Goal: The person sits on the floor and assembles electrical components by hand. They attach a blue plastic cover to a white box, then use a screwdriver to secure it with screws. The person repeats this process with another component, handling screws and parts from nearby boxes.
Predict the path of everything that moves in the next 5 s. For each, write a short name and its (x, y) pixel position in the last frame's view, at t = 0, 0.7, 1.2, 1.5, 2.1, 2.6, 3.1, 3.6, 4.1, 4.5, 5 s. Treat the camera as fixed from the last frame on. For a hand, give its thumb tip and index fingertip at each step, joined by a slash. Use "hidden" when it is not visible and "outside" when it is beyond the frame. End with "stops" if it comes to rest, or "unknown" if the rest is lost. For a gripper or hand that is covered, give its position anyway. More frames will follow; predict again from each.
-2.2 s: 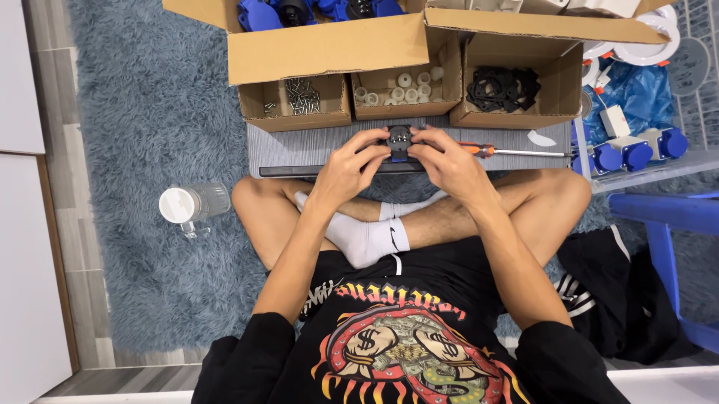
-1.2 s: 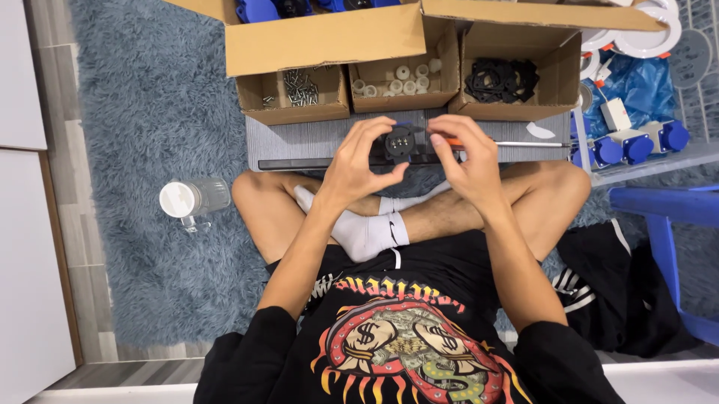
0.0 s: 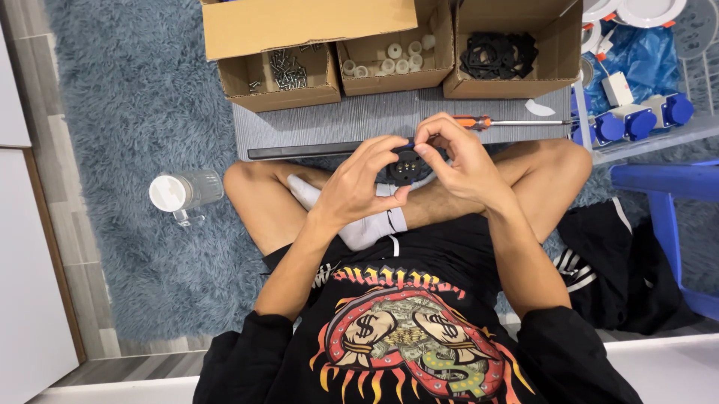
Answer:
blue socket cover with black back: (406, 165) (402, 174) (357, 171) (355, 172) (348, 180) (316, 146) (324, 137) (354, 129) (380, 131) (380, 139) (373, 156)
white plastic junction box: hidden hidden hidden hidden outside (433, 116) (395, 134) (385, 125) (387, 123) (378, 121) (369, 130)
left hand: (410, 180)/(400, 154) (412, 195)/(388, 164) (371, 196)/(342, 156) (364, 199)/(343, 157) (356, 207)/(343, 158) (319, 173)/(301, 123) (333, 166)/(305, 111) (373, 158)/(341, 110) (387, 157)/(382, 112) (388, 163)/(364, 100) (380, 163)/(363, 108)

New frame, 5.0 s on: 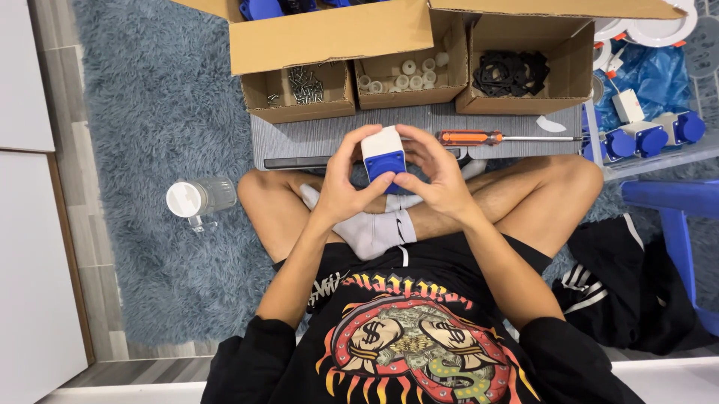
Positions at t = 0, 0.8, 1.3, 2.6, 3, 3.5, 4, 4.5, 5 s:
blue socket cover with black back: (385, 169) (354, 166) (350, 162) (375, 177) (379, 181) (389, 193) (411, 208) (410, 193) (393, 148)
white plastic junction box: (382, 145) (367, 145) (363, 142) (388, 161) (388, 162) (394, 170) (407, 182) (410, 169) (380, 137)
left hand: (392, 176)/(377, 124) (354, 168)/(346, 122) (348, 162)/(343, 121) (382, 176)/(367, 140) (390, 185)/(368, 143) (403, 205)/(375, 152) (430, 223)/(390, 157) (427, 206)/(390, 153) (409, 154)/(371, 123)
right hand: (393, 178)/(400, 124) (383, 98)/(404, 77) (375, 70)/(413, 61) (417, 184)/(425, 159) (417, 181)/(418, 169) (418, 186)/(422, 177) (442, 167)/(434, 190) (445, 179)/(431, 179) (457, 156)/(462, 140)

